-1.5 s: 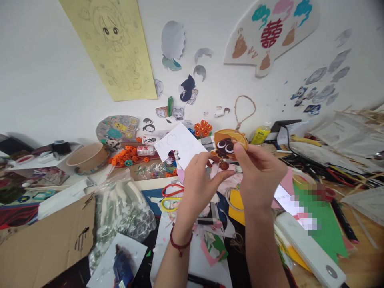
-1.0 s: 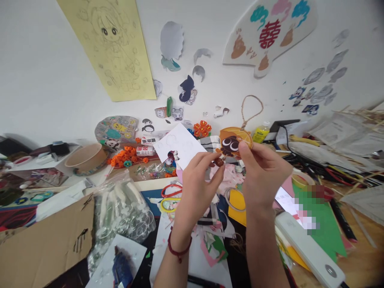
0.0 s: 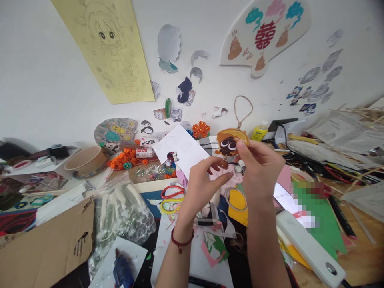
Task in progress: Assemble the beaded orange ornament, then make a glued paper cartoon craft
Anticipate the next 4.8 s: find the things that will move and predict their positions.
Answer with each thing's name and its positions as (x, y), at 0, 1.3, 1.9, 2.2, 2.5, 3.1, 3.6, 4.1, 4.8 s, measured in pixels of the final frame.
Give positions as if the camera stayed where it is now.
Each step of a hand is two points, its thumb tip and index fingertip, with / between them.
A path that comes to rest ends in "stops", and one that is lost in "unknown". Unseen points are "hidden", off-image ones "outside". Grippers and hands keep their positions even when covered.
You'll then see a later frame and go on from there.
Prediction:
orange cat ornament with bead and tassel: (230, 142) (230, 151) (195, 228) (170, 275) hidden (194, 277) (172, 196) (193, 153) (195, 154)
left hand: (231, 173)/(228, 167) (207, 175)/(207, 162) unknown
right hand: (238, 142)/(237, 143) (238, 148)/(237, 151) (215, 276)/(210, 211) outside/(203, 230) outside/(190, 278) outside/(188, 247) (194, 233)/(190, 203) (201, 148)/(197, 146) (222, 155)/(213, 143)

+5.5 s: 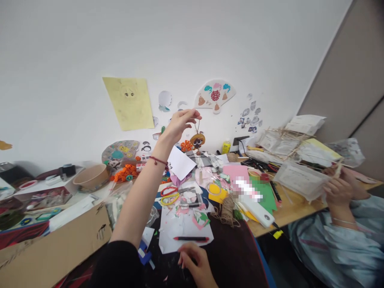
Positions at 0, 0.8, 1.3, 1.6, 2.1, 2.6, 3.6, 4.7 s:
orange cat ornament with bead and tassel: (197, 141) (235, 189) (266, 213) (265, 201) (259, 184) (255, 171) (241, 170) hidden
left hand: (197, 109)/(199, 116) (251, 147)/(251, 160) (265, 173)/(267, 182) (268, 170)/(270, 176) (248, 164)/(248, 166) (255, 155)/(256, 160) (242, 139)/(247, 141) (246, 164)/(245, 164)
right hand: (182, 251)/(178, 251) (243, 214)/(239, 192) (282, 236)/(269, 234) (282, 219)/(274, 219) (268, 242)/(267, 240) unknown

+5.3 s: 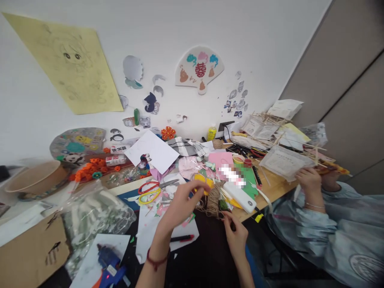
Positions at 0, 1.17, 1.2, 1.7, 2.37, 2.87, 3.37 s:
teal cartoon ornament with green tassel: hidden (215, 165) (215, 163) (224, 158) (220, 167) (246, 165) (238, 170)
left hand: (203, 188)/(210, 191) (179, 210)/(185, 214) (180, 211)/(186, 214) (189, 207)/(195, 207) (228, 156)/(222, 159) (247, 152)/(243, 159) (228, 160)/(227, 160)
right hand: (225, 217)/(223, 214) (219, 158)/(220, 158) (219, 158)/(220, 158) (219, 159)/(221, 156) (218, 180)/(201, 175) (264, 216)/(257, 223) (261, 202)/(260, 203)

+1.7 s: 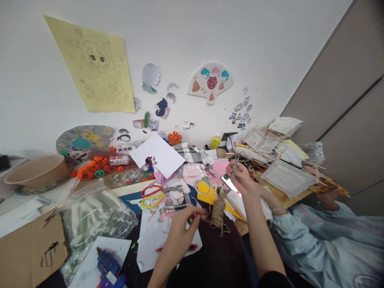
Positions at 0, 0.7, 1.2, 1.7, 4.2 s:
teal cartoon ornament with green tassel: (234, 168) (237, 176) (255, 177) (243, 180) hidden
left hand: (200, 214)/(205, 214) (250, 167)/(242, 169) (258, 164)/(253, 170) (234, 169)/(232, 169) outside
right hand: (230, 168)/(231, 165) (233, 188)/(213, 183) (270, 230)/(263, 236) (266, 215)/(264, 216) (250, 168)/(253, 168)

